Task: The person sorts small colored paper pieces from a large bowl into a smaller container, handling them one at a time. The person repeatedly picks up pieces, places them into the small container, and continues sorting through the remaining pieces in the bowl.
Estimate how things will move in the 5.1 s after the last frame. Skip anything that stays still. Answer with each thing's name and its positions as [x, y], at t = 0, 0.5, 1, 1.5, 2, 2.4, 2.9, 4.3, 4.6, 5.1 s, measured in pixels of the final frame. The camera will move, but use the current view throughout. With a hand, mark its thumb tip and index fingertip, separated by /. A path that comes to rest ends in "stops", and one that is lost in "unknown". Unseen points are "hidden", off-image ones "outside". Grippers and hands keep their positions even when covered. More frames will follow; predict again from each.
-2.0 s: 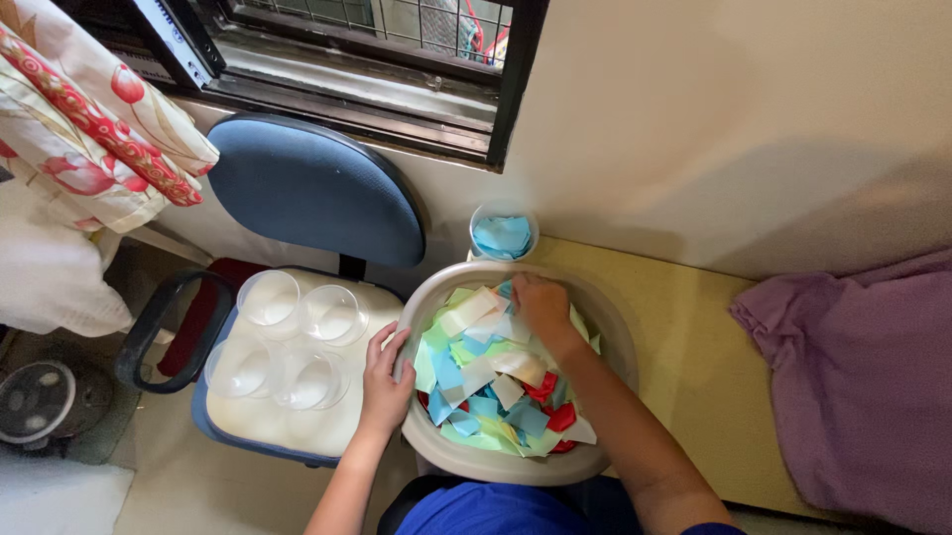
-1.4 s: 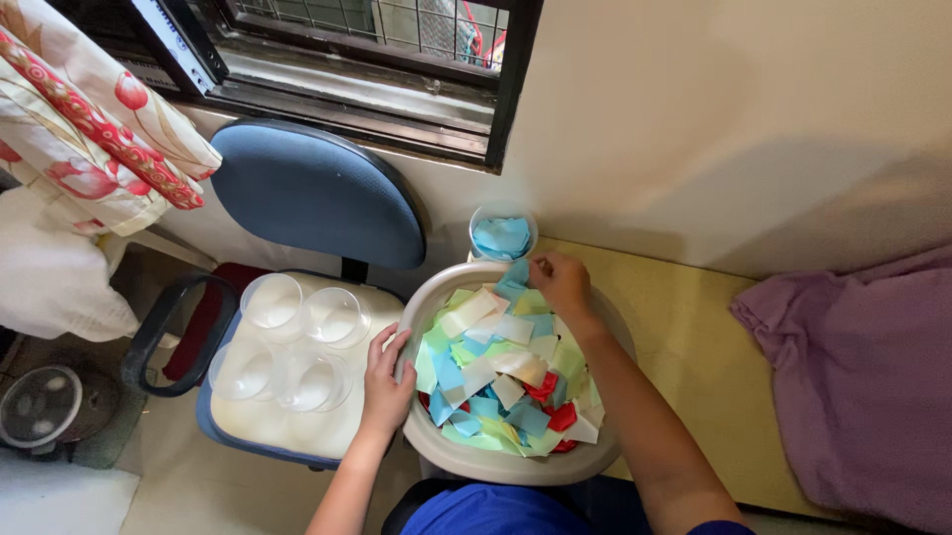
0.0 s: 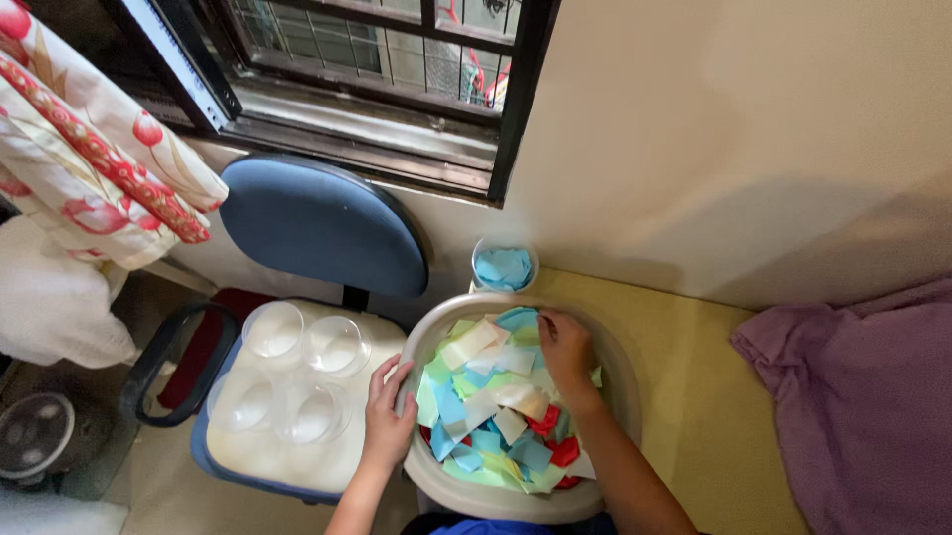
blue paper piece: [516, 317] [522, 267] hidden hidden hidden hidden hidden hidden hidden hidden
blue paper piece: hidden hidden [526, 349] [536, 287] [507, 262] [507, 262] [507, 262] [507, 262] [507, 262] hidden
blue paper piece: hidden hidden hidden hidden hidden hidden hidden [470, 450] [468, 451] [512, 307]
left hand: [410, 397]/[410, 363] [406, 398]/[408, 365] [395, 390]/[402, 368] [396, 387]/[406, 372] [403, 383]/[411, 367] [405, 379]/[411, 364] [464, 437]/[486, 396] [403, 382]/[408, 348] [400, 381]/[403, 346] [399, 383]/[397, 337]
right hand: [541, 319]/[544, 311] [549, 274]/[552, 271] [528, 358]/[535, 349] [557, 300]/[551, 303] [497, 331]/[503, 336] [476, 364]/[487, 369] [497, 467]/[528, 401] [448, 458]/[472, 447] [450, 469]/[468, 453] [525, 334]/[530, 327]

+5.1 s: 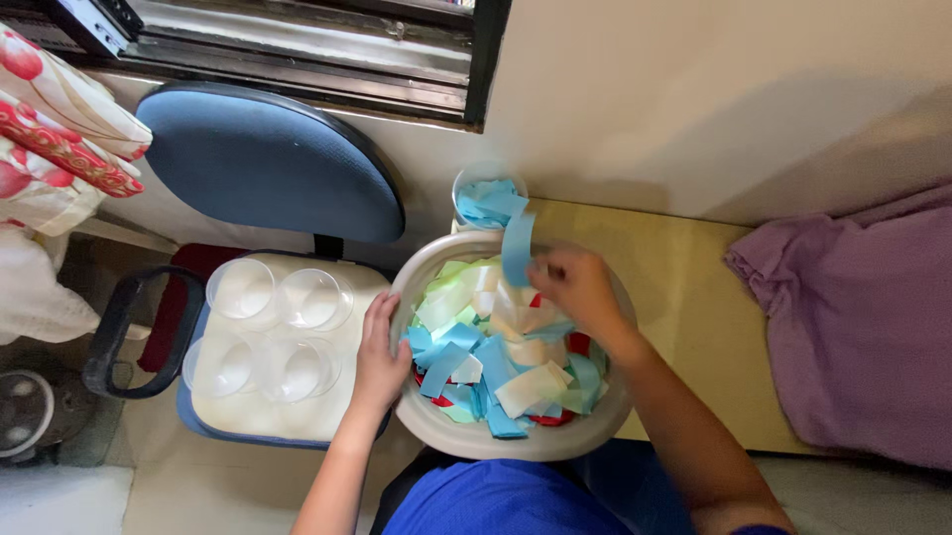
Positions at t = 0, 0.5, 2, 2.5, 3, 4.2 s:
blue paper piece: [516, 248] [488, 202] hidden hidden hidden hidden
blue paper piece: [495, 361] [495, 361] [505, 250] [500, 205] hidden hidden
blue paper piece: hidden hidden [498, 369] [498, 369] [492, 366] [485, 299]
right hand: [534, 276]/[538, 267] [486, 224]/[506, 237] [533, 248]/[530, 250] [502, 315]/[506, 310] [496, 370]/[501, 363] [493, 338]/[499, 309]

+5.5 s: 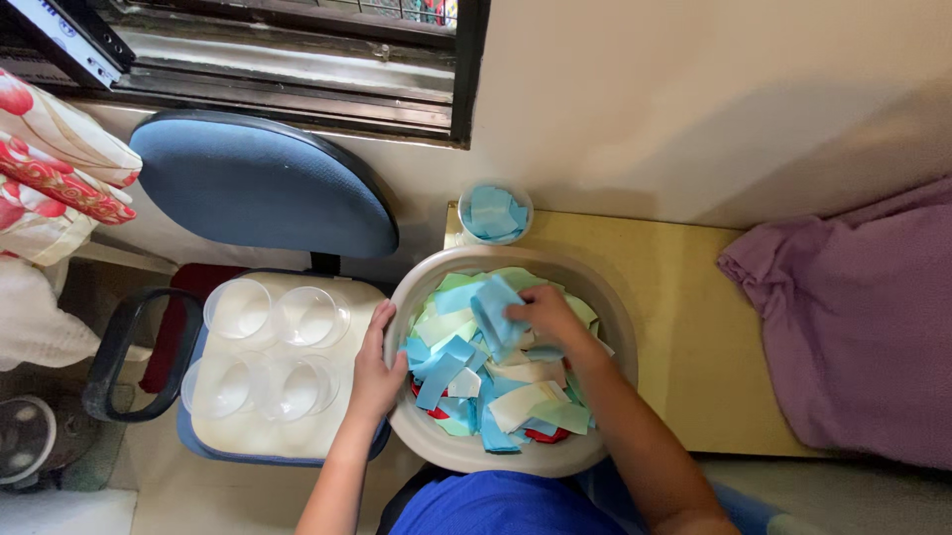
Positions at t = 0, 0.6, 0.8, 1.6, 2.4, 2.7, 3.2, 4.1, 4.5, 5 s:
blue paper piece: [498, 308] [489, 216] [484, 216] hidden hidden hidden hidden hidden hidden hidden
blue paper piece: hidden [539, 316] [539, 316] [539, 316] [497, 215] [494, 217] hidden hidden hidden hidden
blue paper piece: [455, 299] [455, 299] [455, 299] [455, 299] [455, 299] [455, 299] [473, 261] [495, 219] hidden hidden
blue paper piece: hidden [488, 323] [488, 323] [488, 323] [488, 323] [488, 323] [488, 323] [484, 327] [506, 211] [496, 216]
right hand: [505, 313]/[507, 310] [511, 209]/[528, 218] [496, 223]/[500, 225] [478, 223]/[479, 219] [517, 209]/[521, 208] [476, 262]/[487, 265] [494, 263]/[502, 264] [490, 308]/[486, 302] [529, 212]/[533, 211] [466, 356]/[464, 329]

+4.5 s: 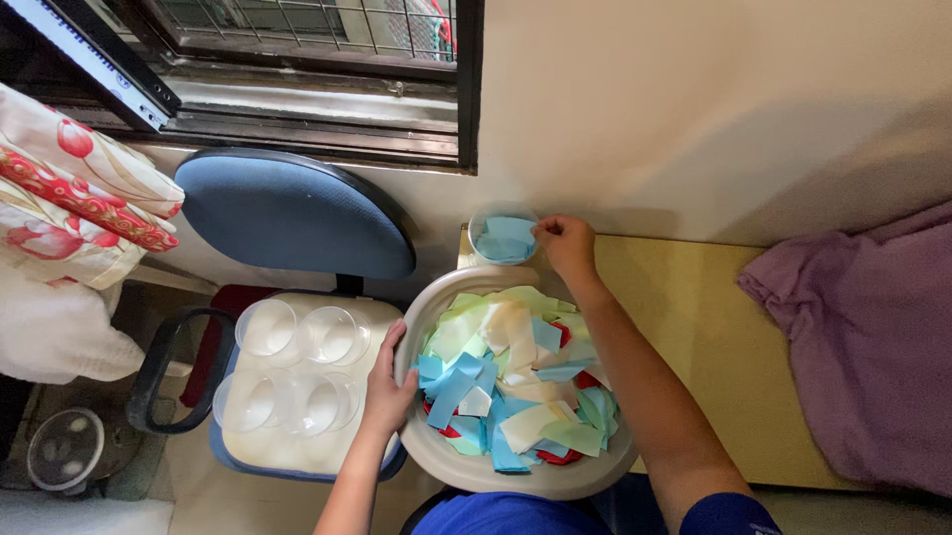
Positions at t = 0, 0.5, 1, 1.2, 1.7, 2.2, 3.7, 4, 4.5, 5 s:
blue paper strip: [449, 398] [449, 398] [458, 384] [474, 341] [493, 232] [498, 242] hidden hidden hidden hidden
blue paper piece: [428, 367] [428, 367] [428, 367] [428, 367] [428, 367] [425, 369] [487, 236] hidden hidden hidden
blue paper piece: hidden hidden hidden hidden hidden hidden [480, 382] [481, 370] [476, 236] [476, 236]
blue paper piece: hidden hidden hidden hidden hidden hidden hidden hidden [471, 408] [483, 319]
left hand: [414, 372]/[401, 324] [416, 370]/[399, 323] [418, 372]/[402, 324] [417, 372]/[401, 324] [416, 371]/[401, 324] [404, 350]/[401, 323] [390, 353]/[393, 324] stops
right hand: [535, 229]/[540, 228] [469, 371]/[468, 344] [472, 389]/[472, 373] [477, 347]/[475, 337] [502, 233]/[515, 203] [433, 393]/[433, 360] [488, 386]/[487, 359] [501, 364]/[502, 353] [468, 423]/[483, 418] [500, 340]/[502, 333]

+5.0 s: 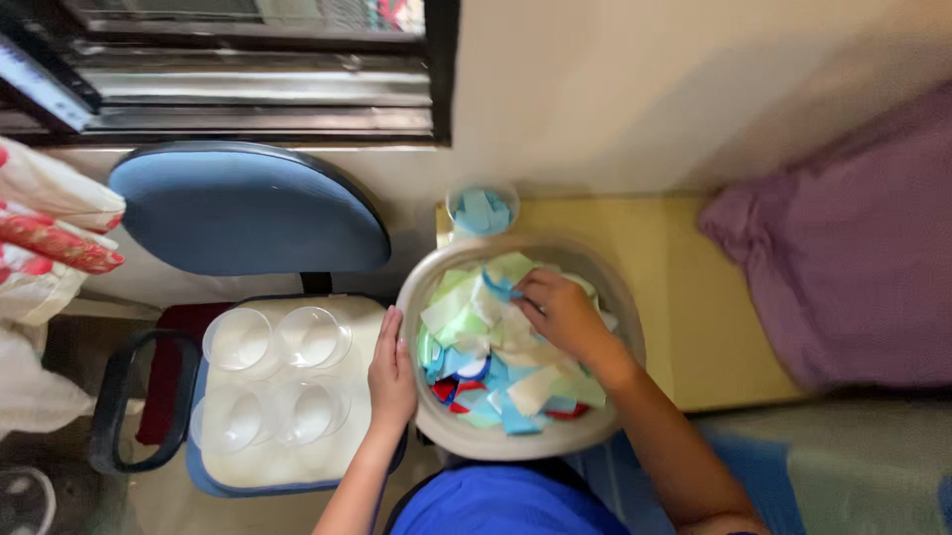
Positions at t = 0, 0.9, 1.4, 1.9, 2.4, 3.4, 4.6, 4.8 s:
blue paper piece: [500, 287] [469, 198] [481, 198] hidden hidden hidden hidden hidden
blue paper strip: [516, 415] [516, 415] [515, 406] [475, 386] [476, 278] [481, 200] hidden hidden
blue paper piece: hidden hidden hidden hidden [462, 355] [461, 357] [486, 203] hidden
right hand: [518, 306]/[518, 299] [456, 207]/[474, 216] [521, 386]/[488, 396] [504, 387]/[484, 390] [492, 281]/[485, 277] [462, 372]/[468, 353] [473, 322]/[466, 321] [473, 373]/[460, 351]

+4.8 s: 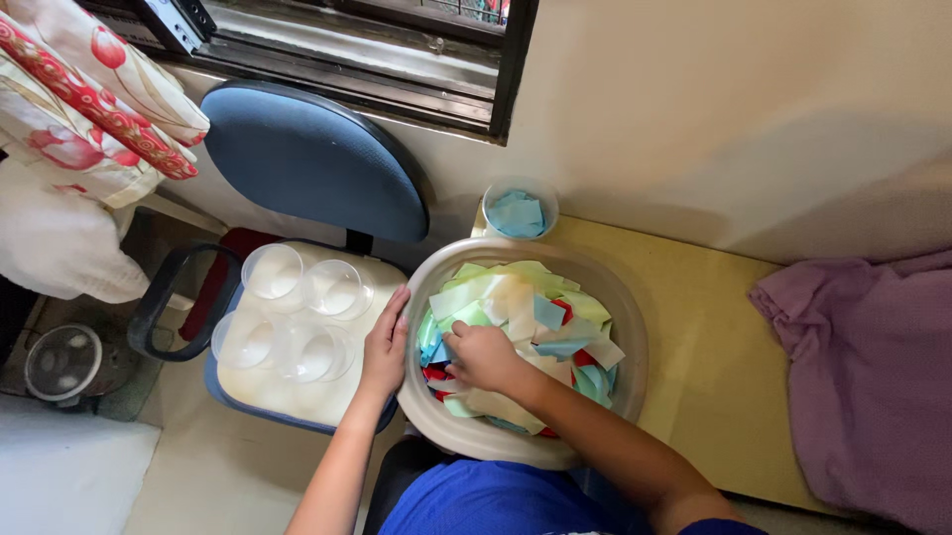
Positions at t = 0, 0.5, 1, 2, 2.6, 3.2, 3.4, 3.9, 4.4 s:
blue paper piece: [442, 354] [491, 282] [515, 213] hidden hidden hidden hidden hidden hidden
blue paper piece: hidden hidden hidden [481, 305] [513, 211] [507, 208] [507, 208] hidden hidden
blue paper piece: hidden hidden hidden hidden hidden [423, 342] [422, 344] [471, 320] [518, 221]
blue paper strip: hidden hidden hidden hidden hidden hidden hidden [446, 345] [473, 353]
right hand: [451, 368]/[447, 343] [498, 279]/[498, 285] [519, 254]/[524, 226] [489, 283]/[486, 280] [532, 214]/[541, 189] [435, 354]/[433, 341] [428, 341]/[429, 338] [484, 310]/[478, 310] [548, 234]/[547, 230]

